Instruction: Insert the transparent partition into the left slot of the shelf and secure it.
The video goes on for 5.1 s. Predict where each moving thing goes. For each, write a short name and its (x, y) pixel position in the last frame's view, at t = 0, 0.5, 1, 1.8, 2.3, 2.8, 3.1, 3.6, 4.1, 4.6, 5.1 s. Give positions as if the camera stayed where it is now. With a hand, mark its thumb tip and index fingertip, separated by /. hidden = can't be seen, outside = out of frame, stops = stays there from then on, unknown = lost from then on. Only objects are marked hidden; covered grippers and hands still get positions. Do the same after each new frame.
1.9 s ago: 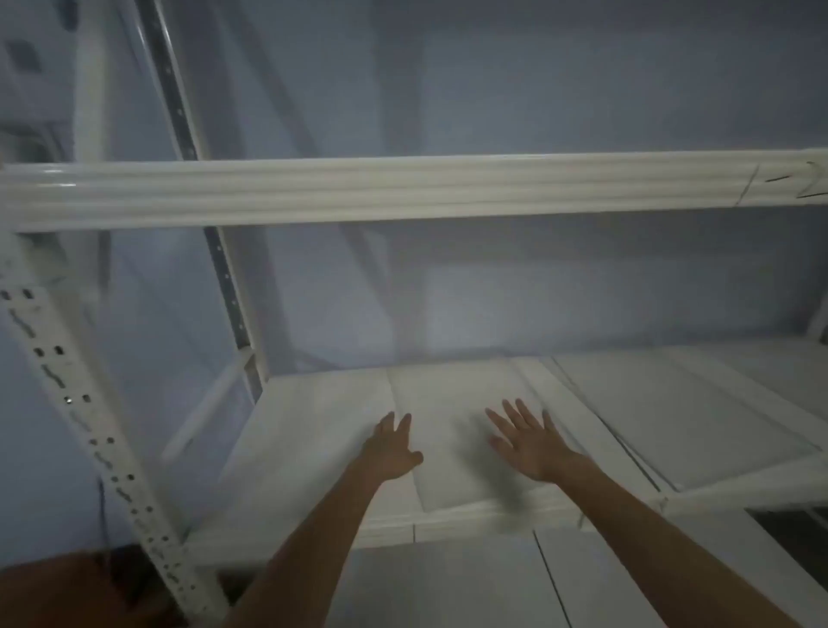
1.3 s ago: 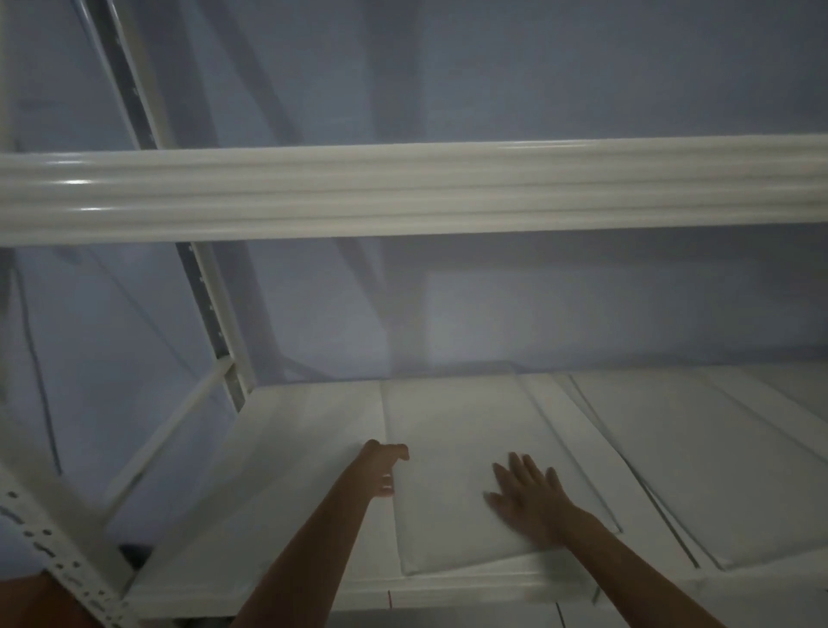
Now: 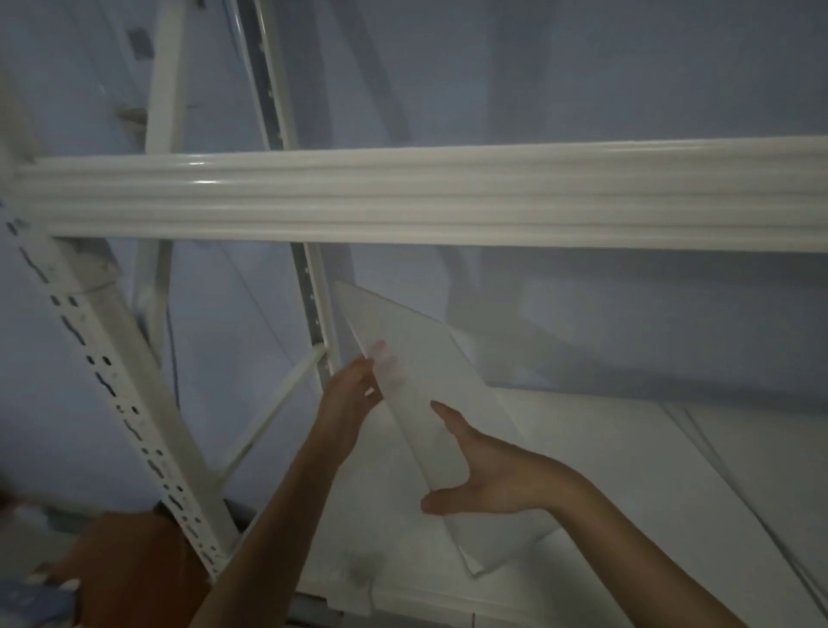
transparent partition panel: (440, 421) (364, 373) (336, 352) (339, 369) (337, 366) (343, 367) (334, 377) (330, 382) (350, 381) (350, 391) (353, 382)
right hand: (416, 507)/(433, 396) (357, 516)/(374, 391) (310, 485)/(342, 379) (317, 503)/(341, 407) (308, 504)/(338, 411) (309, 507)/(344, 412) (302, 479)/(339, 371) (312, 472)/(333, 396) (327, 481)/(352, 414) (327, 489)/(352, 425) (313, 515)/(345, 421)

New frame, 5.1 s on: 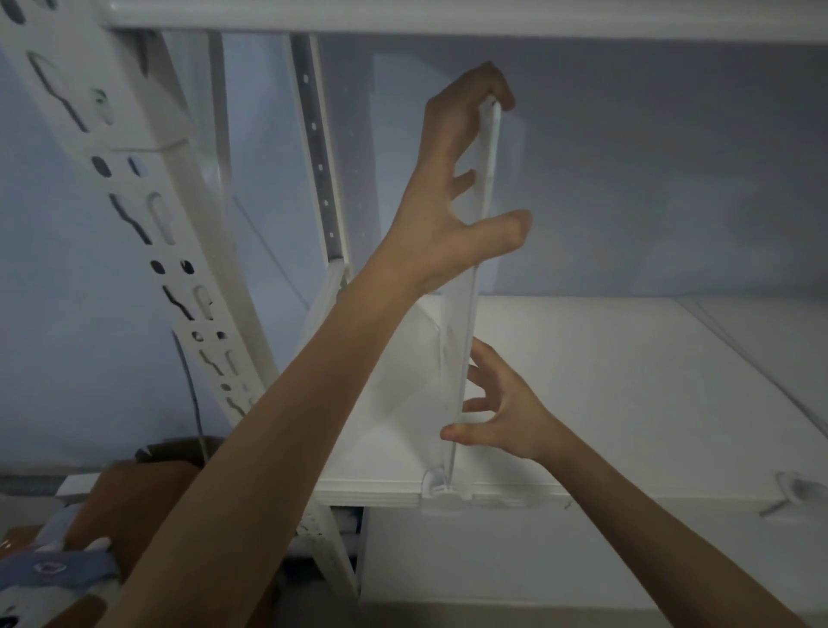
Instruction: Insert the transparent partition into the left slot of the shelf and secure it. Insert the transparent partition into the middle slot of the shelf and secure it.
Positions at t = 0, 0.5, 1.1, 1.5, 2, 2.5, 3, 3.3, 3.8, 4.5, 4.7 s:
transparent partition panel: (466, 285) (462, 282) (462, 282) (459, 289) (523, 281) (596, 267) (629, 263) (623, 270) stops
white plastic partition clamp: (444, 492) (444, 492) (445, 499) (450, 498) (501, 498) (557, 497) (575, 497) (577, 492) hidden hidden hidden
left hand: (530, 216)/(523, 115) (465, 303)/(422, 218) (437, 502)/(436, 468) (444, 499)/(440, 465) (498, 494)/(485, 464) (558, 492)/(539, 465) (574, 499)/(557, 465) (579, 512)/(560, 488) outside outside outside/(814, 348)
right hand: (436, 431)/(442, 332) (512, 448)/(480, 428) (444, 479)/(424, 497) (439, 484)/(430, 495) (491, 483)/(479, 495) (545, 486)/(535, 495) (568, 483)/(553, 493) (662, 511)/(621, 528) outside outside outside

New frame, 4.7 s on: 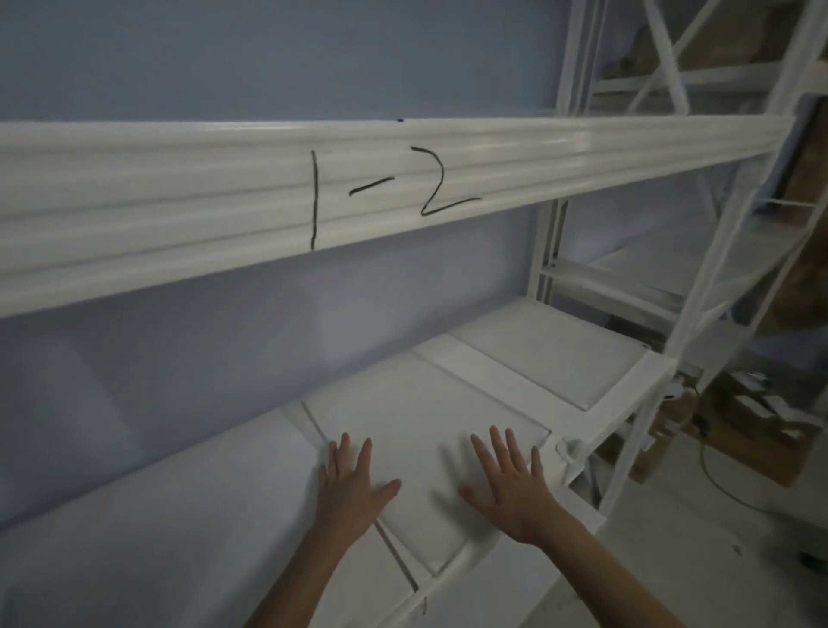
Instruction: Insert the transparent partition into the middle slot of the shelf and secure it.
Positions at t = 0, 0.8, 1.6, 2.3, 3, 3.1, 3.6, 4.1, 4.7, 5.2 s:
transparent partition panel: (420, 447) (429, 450) (357, 448) (218, 429) (271, 420) (280, 419) (261, 411) (269, 407) (256, 408) (267, 426)
left hand: (404, 476)/(366, 434) (349, 419)/(326, 426) (287, 454)/(238, 413) (220, 476)/(113, 411) (282, 467)/(239, 397) (286, 463)/(248, 390) (275, 448)/(227, 376) (287, 445)/(235, 370) (278, 491)/(227, 407) (297, 511)/(248, 440)
right hand: (466, 487)/(474, 429) (479, 461)/(458, 429) (438, 466)/(424, 411) outside/(281, 485) outside/(293, 487) outside/(293, 493) outside/(287, 486) outside/(290, 495) (289, 612)/(277, 546) (296, 626)/(286, 609)

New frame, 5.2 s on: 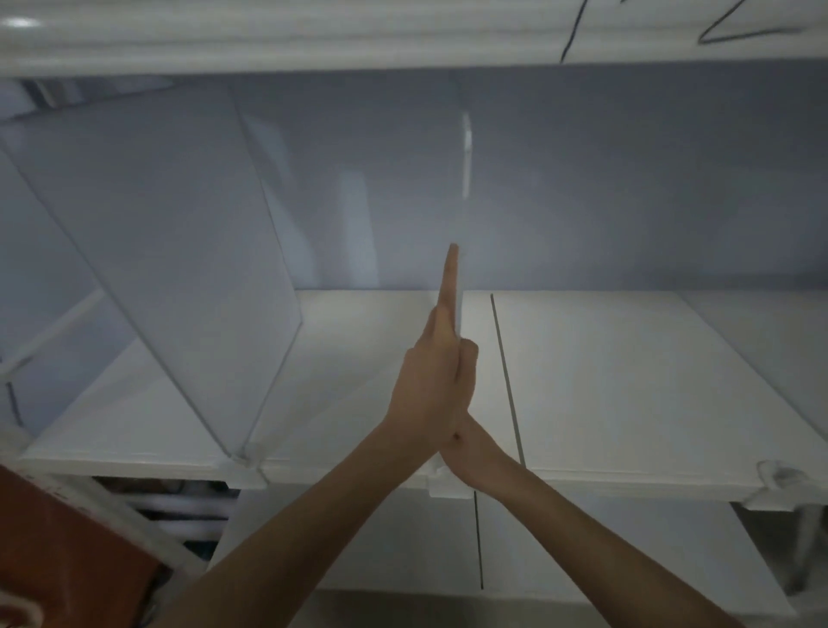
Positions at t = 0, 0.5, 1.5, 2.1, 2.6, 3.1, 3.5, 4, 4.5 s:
transparent partition panel: (462, 285) (455, 287) (459, 295) (458, 285) (460, 285) (452, 284) (509, 282) (517, 274) (549, 273)
white plastic partition clamp: (449, 483) (449, 483) (449, 483) (449, 483) (453, 483) (458, 481) (503, 481) (509, 482) (533, 482)
left hand: (464, 324)/(451, 254) (505, 236)/(434, 82) (497, 216)/(503, 120) (429, 497)/(430, 428) (441, 488)/(441, 457) (445, 488)/(440, 456) (490, 490)/(486, 456) (495, 487)/(491, 449) (516, 492)/(509, 463)
right hand: (431, 423)/(428, 414) (468, 456)/(463, 464) (444, 431)/(412, 438) (469, 472)/(438, 509) (445, 467)/(434, 480) (445, 466)/(441, 473) (495, 468)/(492, 478) (499, 468)/(487, 476) (532, 476)/(508, 474)

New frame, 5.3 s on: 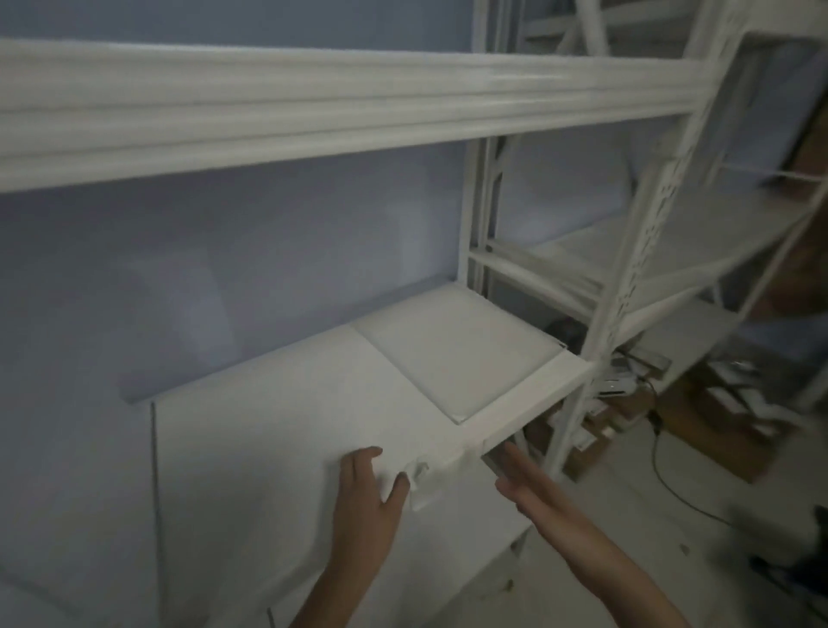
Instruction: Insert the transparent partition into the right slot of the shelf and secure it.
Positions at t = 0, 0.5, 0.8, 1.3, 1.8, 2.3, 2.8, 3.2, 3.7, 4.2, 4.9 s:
transparent partition panel: (459, 347) (459, 347) (459, 347) (453, 364) (421, 363) (355, 317) (344, 313) (360, 329) (372, 301) (370, 302) (365, 303)
left hand: (405, 471)/(384, 453) (447, 389)/(424, 342) (435, 348)/(406, 325) (390, 326)/(367, 332) (368, 346)/(344, 328) (378, 290)/(325, 260) (314, 201)/(254, 154) (370, 201)/(288, 146) (398, 201)/(327, 124) (408, 192)/(346, 124) (414, 210)/(329, 128)
right hand: (490, 477)/(496, 439) (482, 394)/(497, 338) (484, 350)/(499, 313) (480, 368)/(489, 337) (487, 354)/(479, 331) (429, 405)/(399, 339) (424, 414)/(392, 351) (410, 445)/(388, 368) (420, 439)/(388, 364) (410, 441)/(388, 358) (410, 433)/(388, 354)

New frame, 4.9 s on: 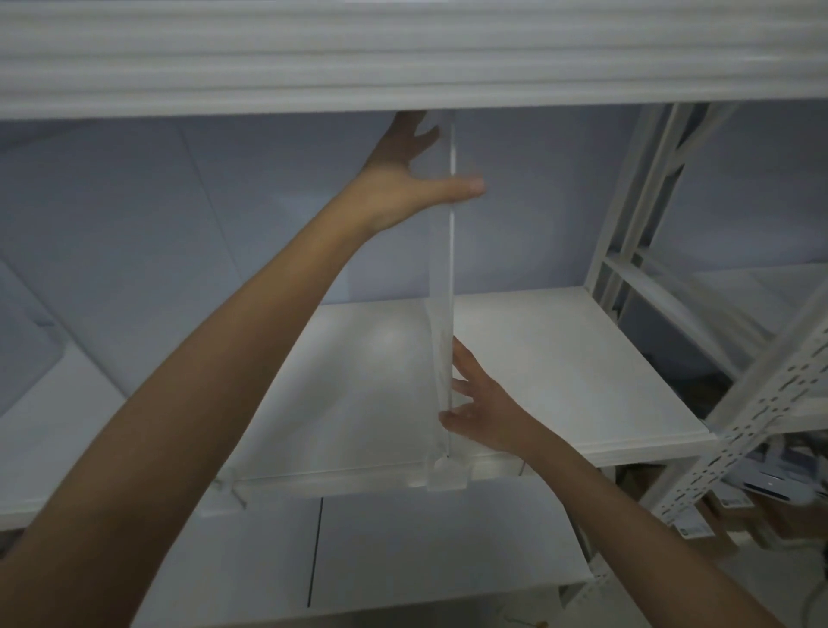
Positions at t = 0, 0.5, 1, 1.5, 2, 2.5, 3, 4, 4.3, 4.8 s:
transparent partition panel: (442, 278) (439, 287) (440, 275) (439, 285) (441, 287) (445, 287) (455, 286) (485, 278) (561, 269) (546, 269)
white plastic partition clamp: (448, 473) (448, 473) (448, 473) (448, 473) (448, 473) (448, 473) (448, 474) (491, 469) (551, 464) (541, 458)
left hand: (481, 188)/(424, 91) (462, 228)/(419, 99) (468, 221)/(415, 104) (474, 251)/(436, 129) (487, 260)/(437, 120) (430, 495)/(423, 435) (435, 481)/(432, 451) (483, 472)/(472, 451) (545, 468)/(528, 444) (543, 467)/(530, 432)
right hand: (436, 416)/(441, 334) (433, 424)/(433, 336) (445, 420)/(444, 345) (442, 432)/(441, 362) (435, 439)/(438, 362) (470, 484)/(460, 503) (444, 458)/(436, 472) (487, 461)/(484, 470) (545, 448)/(542, 462) (548, 446)/(530, 458)

